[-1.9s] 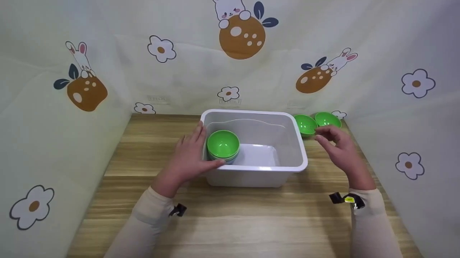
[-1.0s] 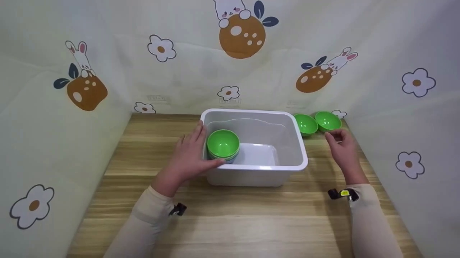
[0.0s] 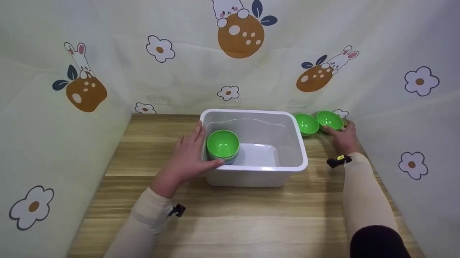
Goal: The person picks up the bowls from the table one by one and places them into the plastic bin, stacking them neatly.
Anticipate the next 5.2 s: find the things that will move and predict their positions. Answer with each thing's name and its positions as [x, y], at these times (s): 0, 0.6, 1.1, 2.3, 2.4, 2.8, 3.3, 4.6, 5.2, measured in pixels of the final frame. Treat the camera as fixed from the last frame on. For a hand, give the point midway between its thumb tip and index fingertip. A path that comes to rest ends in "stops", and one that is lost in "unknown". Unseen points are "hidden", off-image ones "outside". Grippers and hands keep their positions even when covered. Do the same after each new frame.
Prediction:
green plastic bowl: [329, 121] [330, 121] [329, 120] [335, 121] [336, 120] [334, 120] [327, 115] [310, 110] [296, 114]
right hand: [334, 125] [329, 123] [328, 123] [336, 123] [336, 123] [334, 122] [328, 118] [311, 113] [297, 117]

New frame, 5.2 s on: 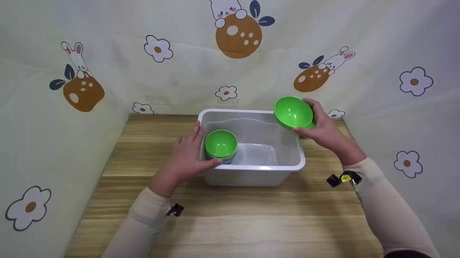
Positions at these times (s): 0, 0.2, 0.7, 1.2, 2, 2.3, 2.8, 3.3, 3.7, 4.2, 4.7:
green plastic bowl: [293, 113] [288, 114] [273, 117] [261, 120] [245, 122] [238, 121] [230, 123] [224, 131] [222, 135] [220, 139] [220, 141]
right hand: [294, 116] [289, 117] [275, 121] [263, 123] [246, 124] [240, 124] [232, 125] [226, 133] [223, 137] [223, 140] [222, 141]

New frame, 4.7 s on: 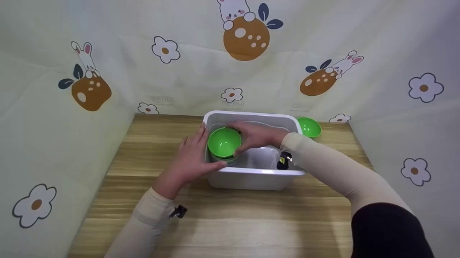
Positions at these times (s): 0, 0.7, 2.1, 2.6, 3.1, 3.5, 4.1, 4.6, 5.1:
right hand: [226, 144] [226, 146] [281, 112] [310, 120] [317, 130] [319, 127] [309, 127] stops

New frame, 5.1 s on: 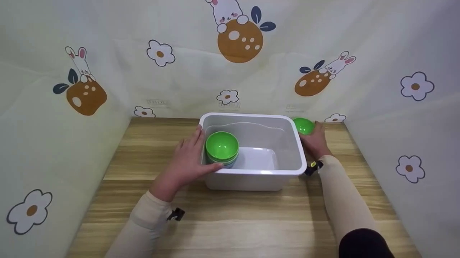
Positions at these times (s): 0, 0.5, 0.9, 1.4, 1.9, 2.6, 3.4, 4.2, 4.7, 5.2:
green plastic bowl: [303, 128] [303, 128] [305, 128] [309, 126] [314, 121] [308, 116] [282, 118] [259, 121] [250, 122] [242, 122]
right hand: [303, 128] [300, 129] [301, 129] [307, 128] [312, 122] [306, 116] [279, 121] [257, 124] [248, 124] [240, 124]

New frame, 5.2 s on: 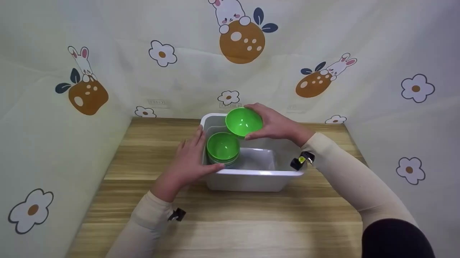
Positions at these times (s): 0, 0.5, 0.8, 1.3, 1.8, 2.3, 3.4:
green plastic bowl: [244, 123] [234, 127] [230, 130] [226, 136] [223, 141] stops
right hand: [241, 125] [231, 129] [226, 132] [222, 139] [220, 143] stops

